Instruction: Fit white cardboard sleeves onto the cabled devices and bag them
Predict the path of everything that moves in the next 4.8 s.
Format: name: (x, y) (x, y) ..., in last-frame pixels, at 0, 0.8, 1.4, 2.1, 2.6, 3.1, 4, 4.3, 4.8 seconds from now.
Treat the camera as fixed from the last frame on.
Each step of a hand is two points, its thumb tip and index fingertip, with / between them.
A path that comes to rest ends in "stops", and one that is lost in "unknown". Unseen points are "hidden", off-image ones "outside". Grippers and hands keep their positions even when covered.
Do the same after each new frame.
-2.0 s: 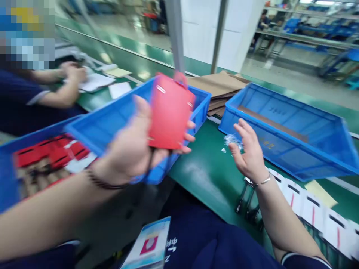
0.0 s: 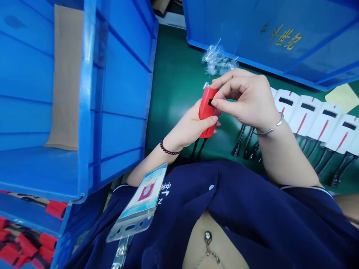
red device with black cables: (209, 112) (206, 105) (179, 101) (311, 88) (333, 79) outside (292, 72) (266, 76) (255, 81)
white slotted sleeve front: hidden hidden hidden outside (253, 2) (305, 49) (201, 121) (196, 119) (192, 110)
white plain sleeve back: hidden hidden hidden outside (253, 2) (305, 49) (202, 126) (197, 123) (194, 118)
left hand: (223, 117)/(218, 98) (220, 108)/(215, 97) (189, 99)/(185, 93) outside (230, 14)/outside (240, 78)/(285, 9) (184, 129)/(194, 126) (187, 128)/(181, 118) (179, 114)/(183, 114)
right hand: (212, 102)/(216, 105) (206, 99)/(209, 101) (234, 82)/(228, 82) (268, 125)/(256, 103) (274, 113)/(283, 97) (305, 106)/(327, 70) (227, 116)/(228, 113) (224, 113)/(223, 120) (214, 116)/(215, 114)

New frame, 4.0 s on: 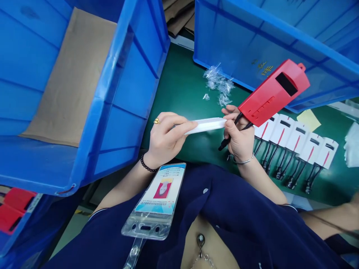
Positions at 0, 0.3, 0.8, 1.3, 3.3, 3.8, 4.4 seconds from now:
red device with black cables: (274, 93) (256, 94) (248, 97) (231, 106) (177, 116) (203, 115) (206, 116)
white slotted sleeve front: (206, 123) (201, 121) (196, 114) (189, 110) (217, 96) (201, 110) (205, 113)
white plain sleeve back: (206, 126) (201, 124) (197, 121) (185, 125) (163, 120) hidden hidden
left hand: (188, 129)/(198, 126) (190, 129)/(187, 119) (184, 117)/(185, 117) (172, 117)/(176, 108) (154, 106)/(186, 102) (188, 98)/(213, 101) (206, 119)/(217, 103)
right hand: (226, 121)/(225, 120) (223, 119)/(221, 125) (213, 122)/(214, 121) (199, 134)/(201, 121) (220, 92)/(219, 63) (207, 90)/(205, 81) (212, 94)/(210, 86)

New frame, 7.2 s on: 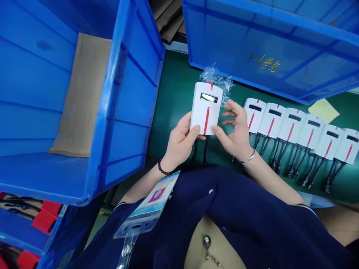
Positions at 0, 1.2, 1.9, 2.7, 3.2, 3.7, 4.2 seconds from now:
red device with black cables: (206, 109) (246, 111) stops
white slotted sleeve front: (206, 108) (247, 110) stops
red device with black cables: hidden hidden hidden outside (201, 82) (197, 118) (205, 121)
left hand: (203, 125)/(204, 110) (266, 55)/(254, 57) outside unknown
right hand: (211, 129)/(216, 110) (238, 137)/(238, 135) (224, 148)/(219, 151) (229, 121)/(243, 88) (203, 124)/(197, 118) (209, 104)/(207, 104) (209, 110)/(213, 113)

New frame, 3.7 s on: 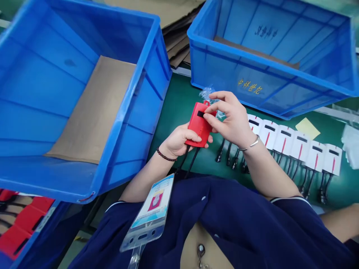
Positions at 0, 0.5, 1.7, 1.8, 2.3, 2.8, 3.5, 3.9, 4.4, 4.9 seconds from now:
red device with black cables: (199, 125) (205, 128) (184, 116) (184, 113) (255, 106) (272, 111) (285, 110) (253, 106) (241, 103) (234, 103)
white slotted sleeve front: (242, 54) (242, 54) (242, 54) (242, 54) (242, 54) (242, 59) (233, 105) (209, 135) (210, 136) (201, 130)
white plain sleeve back: (242, 54) (242, 54) (242, 54) (242, 54) (242, 54) (242, 58) (236, 105) (210, 137) (211, 137) (202, 134)
left hand: (201, 139)/(209, 127) (209, 144)/(215, 125) (193, 129)/(192, 115) (193, 125)/(191, 110) unknown
right hand: (209, 114)/(207, 114) (209, 119)/(212, 121) (218, 105)/(216, 104) (217, 112)/(214, 112) (238, 133)/(220, 137) (254, 126)/(244, 130) (244, 140)/(239, 133) (226, 138)/(223, 128) (225, 126)/(218, 126) (217, 129)/(218, 131)

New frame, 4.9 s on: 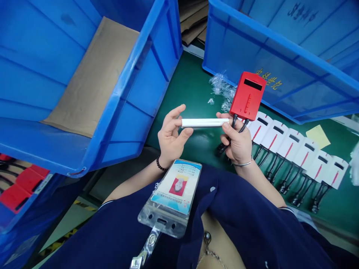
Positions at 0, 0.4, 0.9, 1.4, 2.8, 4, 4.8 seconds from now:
red device with black cables: (248, 96) (239, 106) (223, 111) (243, 102) (173, 116) (205, 117) (208, 119)
white slotted sleeve front: (205, 121) (199, 121) (195, 118) (199, 127) (205, 122) (205, 116) (208, 119)
white plain sleeve back: (205, 125) (198, 125) (187, 134) (181, 140) (164, 121) hidden hidden
left hand: (191, 126)/(189, 127) (185, 119)/(186, 122) (167, 119)/(179, 119) (162, 126)/(177, 124) (176, 117)/(180, 107) (194, 108)/(207, 107) (208, 120)/(208, 111)
right hand: (222, 123)/(223, 125) (213, 126)/(213, 128) (198, 141)/(198, 133) (217, 131)/(214, 135) (200, 121)/(205, 120) (208, 113)/(217, 97) (218, 102)/(215, 102)

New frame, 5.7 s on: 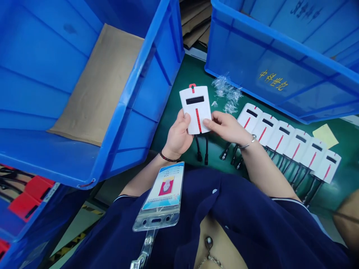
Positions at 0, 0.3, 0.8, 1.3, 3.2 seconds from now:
red device with black cables: (196, 110) (199, 114) (205, 123) (213, 122) (243, 120)
white slotted sleeve front: (196, 110) (199, 114) (205, 123) (213, 122) (243, 119)
left hand: (189, 110)/(195, 105) (190, 115)/(200, 112) (198, 118)/(205, 120) (202, 134)/(204, 125) (241, 132)/(235, 120)
right hand: (200, 118)/(213, 125) (196, 131)/(211, 135) (211, 97)/(226, 114) (222, 118)/(217, 107) outside

